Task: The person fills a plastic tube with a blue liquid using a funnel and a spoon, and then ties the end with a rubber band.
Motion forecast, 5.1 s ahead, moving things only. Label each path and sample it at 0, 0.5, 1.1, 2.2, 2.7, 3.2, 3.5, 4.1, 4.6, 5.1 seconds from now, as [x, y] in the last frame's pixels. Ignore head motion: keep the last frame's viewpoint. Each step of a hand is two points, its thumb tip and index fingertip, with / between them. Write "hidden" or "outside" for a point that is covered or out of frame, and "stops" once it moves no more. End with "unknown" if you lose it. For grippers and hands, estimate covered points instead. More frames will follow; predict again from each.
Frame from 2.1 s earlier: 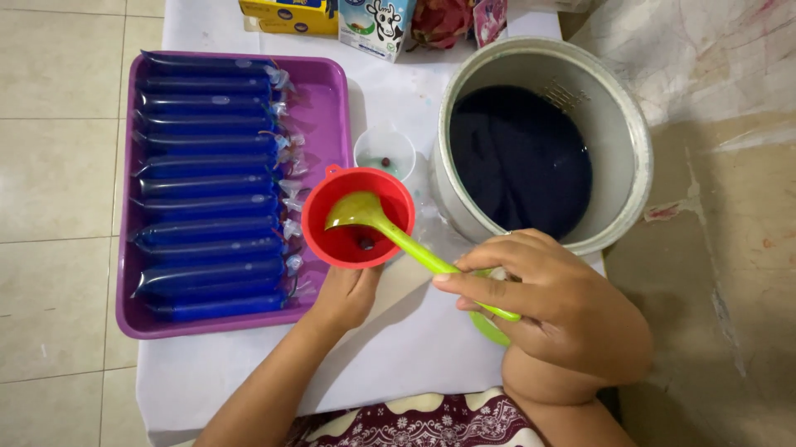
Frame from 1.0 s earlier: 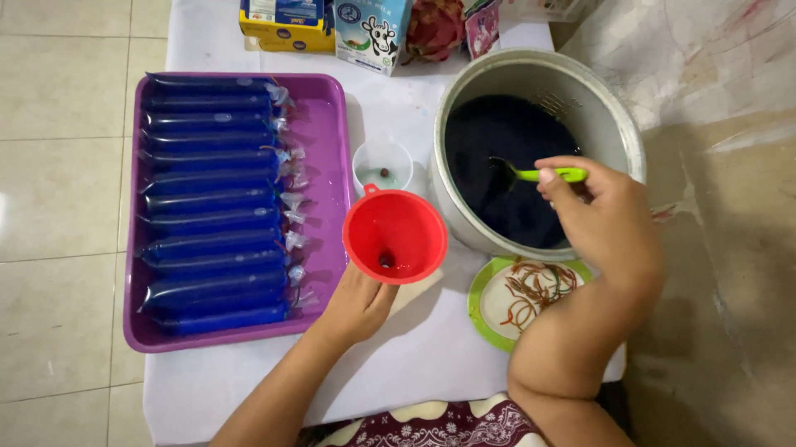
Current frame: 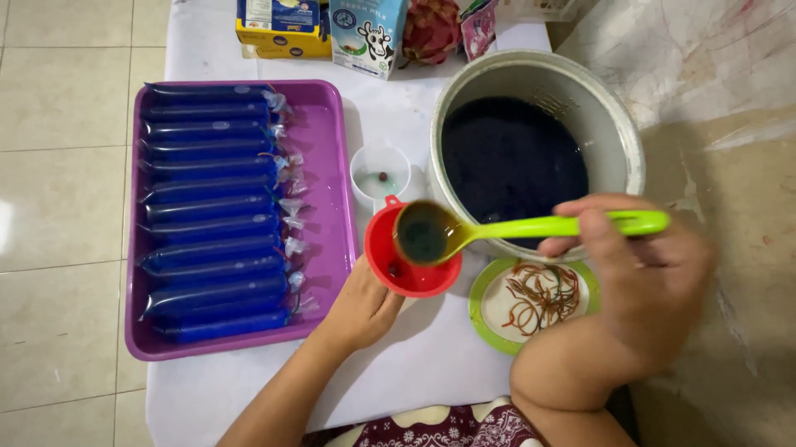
red plastic funnel: [407, 256] [372, 231] [401, 256] [400, 245] [402, 247] [401, 255] [388, 258] [366, 236] [383, 236] [380, 236]
green plastic ladle: [522, 228] [424, 257] [494, 237] [552, 147] [561, 146] [537, 222] [447, 270] [433, 245] [574, 136] [565, 163]
left hand: [412, 273]/[425, 241] [388, 259]/[402, 240] [394, 265]/[406, 262] [401, 273]/[409, 260] [404, 274]/[412, 257] [403, 277]/[417, 236] [395, 275]/[402, 254] [370, 262]/[383, 251] [387, 261]/[399, 255] [385, 263]/[395, 255]
right hand: [586, 206]/[567, 209] [462, 313]/[441, 284] [515, 244]/[529, 236] [588, 131]/[587, 131] [619, 122]/[605, 128] [605, 197]/[585, 201] [481, 301]/[467, 278] [468, 257]/[459, 241] [610, 143]/[604, 129] [615, 140]/[596, 144]

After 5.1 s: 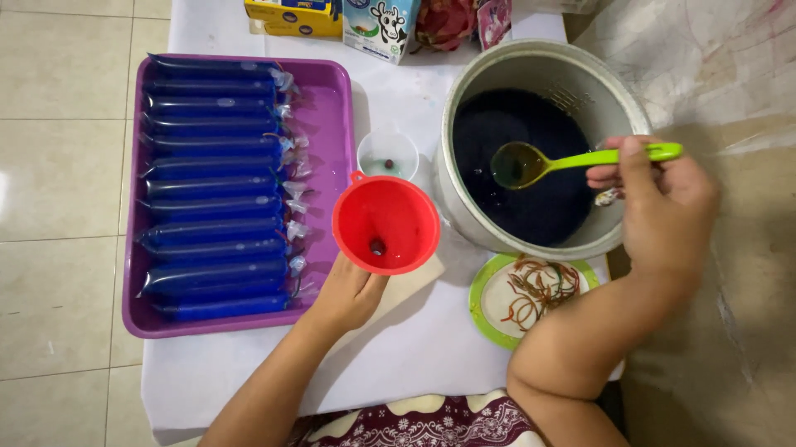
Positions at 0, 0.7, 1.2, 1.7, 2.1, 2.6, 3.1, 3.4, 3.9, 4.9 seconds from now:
red plastic funnel: [386, 225] [396, 230] [397, 234] [339, 232] [398, 235] [386, 226] [388, 227] [398, 231] [408, 241] [397, 242]
green plastic ladle: [578, 160] [606, 160] [523, 206] [388, 278] [471, 235] [567, 140] [588, 155] [598, 165] [486, 235] [488, 238]
left hand: [389, 252]/[400, 245] [396, 257]/[407, 249] [405, 249]/[420, 223] [405, 249]/[416, 222] [407, 257]/[418, 234] [405, 256]/[417, 239] [404, 257]/[416, 244] [403, 257]/[415, 246] [408, 268]/[418, 237] [405, 265]/[415, 236]
right hand: [632, 139]/[612, 142] [688, 134]/[652, 143] [595, 191]/[570, 185] [480, 327]/[408, 332] [514, 221]/[504, 219] [586, 150]/[580, 136] [646, 134]/[622, 139] [682, 145]/[648, 148] [541, 225]/[523, 219] [544, 219]/[528, 221]

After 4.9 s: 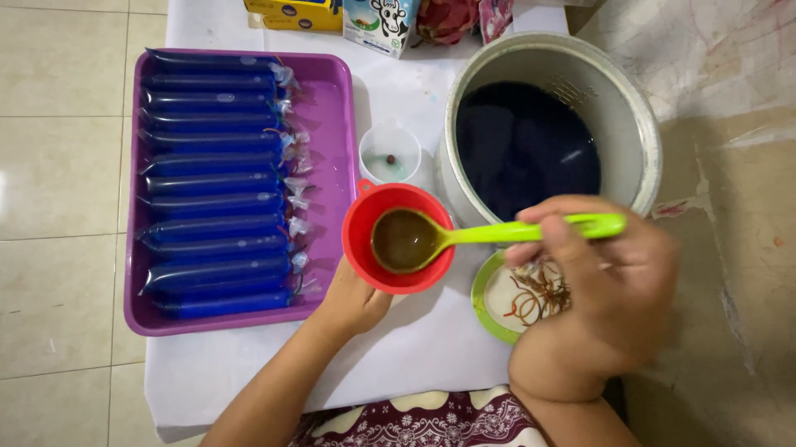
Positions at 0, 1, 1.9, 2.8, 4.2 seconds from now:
red plastic funnel: [398, 238] [392, 232] [397, 238] [356, 224] [408, 239]
green plastic ladle: [490, 233] [586, 152] [499, 235] [453, 244] [603, 160]
left hand: [405, 261]/[416, 232] [404, 260]/[415, 233] [407, 266]/[415, 231] [396, 263]/[406, 239] [411, 270]/[421, 264]
right hand: [547, 214]/[531, 217] [642, 131]/[617, 136] [566, 222]/[542, 221] [504, 287]/[488, 254] [695, 145]/[660, 150]

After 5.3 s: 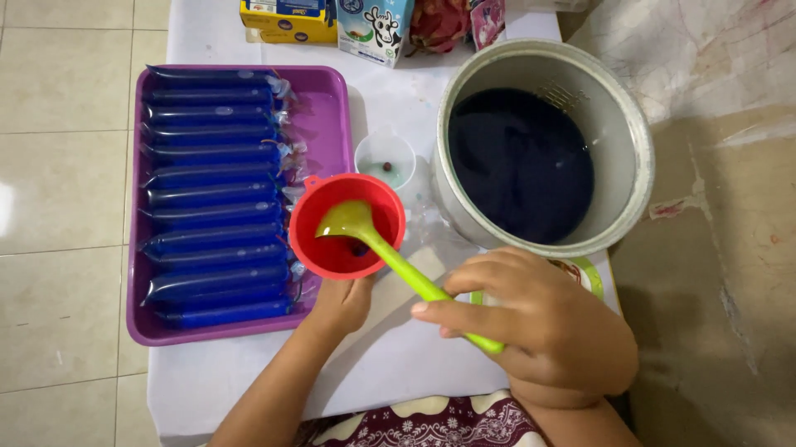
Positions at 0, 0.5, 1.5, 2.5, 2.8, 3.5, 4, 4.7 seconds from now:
red plastic funnel: [347, 227] [341, 218] [368, 186] [435, 154] [465, 189] [435, 176] [435, 170] [434, 168]
green plastic ladle: [403, 268] [557, 185] [549, 173] [609, 144] [634, 161] [508, 234] [515, 219] [540, 161]
left hand: [370, 258]/[382, 251] [366, 253]/[385, 237] [385, 230]/[404, 229] [431, 206]/[446, 206] [439, 238]/[442, 254] [427, 215]/[448, 187] [424, 213]/[433, 227] [423, 212]/[430, 228]
right hand: [469, 320]/[421, 314] [626, 195]/[608, 180] [561, 180]/[552, 166] [683, 120]/[656, 130] [749, 145]/[698, 155] [548, 299]/[536, 268] [560, 239]/[553, 232] [553, 157]/[550, 151]

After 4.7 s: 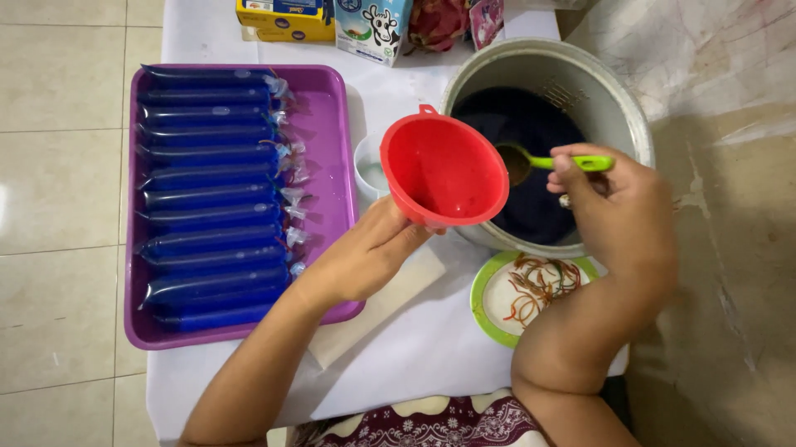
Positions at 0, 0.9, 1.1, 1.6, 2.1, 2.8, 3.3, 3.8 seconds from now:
red plastic funnel: [443, 171] [457, 181] [466, 191] [483, 216] [460, 191] [426, 167] [415, 161] [393, 149]
green plastic ladle: [547, 163] [622, 149] [649, 155] [639, 214] [554, 248] [509, 232] [546, 236] [610, 178]
left hand: [433, 216]/[439, 231] [443, 225]/[444, 243] [451, 233]/[448, 251] [461, 254]/[465, 266] [439, 234]/[472, 209] [418, 222]/[435, 234] [400, 233]/[430, 220] [385, 221]/[410, 223]
right hand: [561, 158]/[558, 152] [681, 124]/[653, 133] [741, 143]/[711, 153] [787, 230]/[737, 218] [609, 267]/[591, 253] [557, 311]/[546, 281] [619, 333]/[605, 299] [695, 268]/[697, 247]

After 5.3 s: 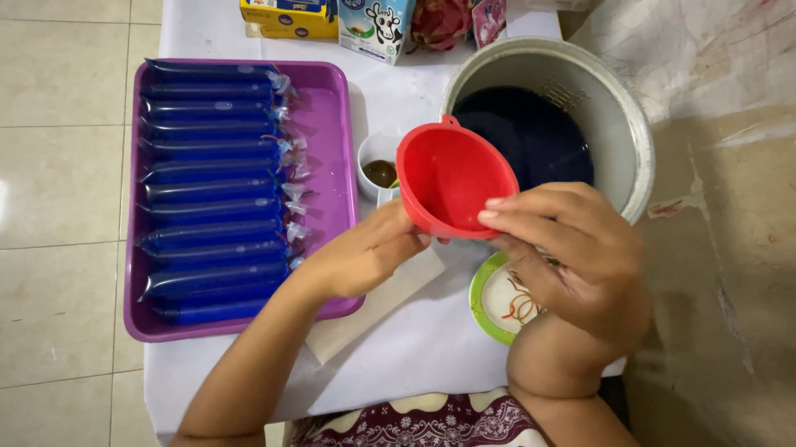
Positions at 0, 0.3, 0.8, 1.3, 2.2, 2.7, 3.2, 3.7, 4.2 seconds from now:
red plastic funnel: [455, 180] [462, 188] [482, 181] [495, 156] [389, 144] stops
clear plastic tube with blue liquid: hidden hidden hidden hidden [426, 245] [410, 245] [417, 235] [421, 229] [499, 242]
left hand: [427, 236]/[433, 245] [432, 234]/[433, 244] [435, 229]/[444, 239] [436, 215]/[443, 243] [409, 243]/[458, 220] [406, 228]/[434, 188] [399, 226]/[422, 200] [423, 237]/[425, 218] [485, 281]/[494, 255]
right hand: [495, 232]/[491, 219] [508, 234]/[492, 233] [513, 235]/[511, 230] [531, 209]/[541, 206] [436, 180]/[428, 162] [428, 242]/[420, 203] [430, 238]/[435, 235] [438, 221]/[437, 218] [542, 189]/[545, 193]

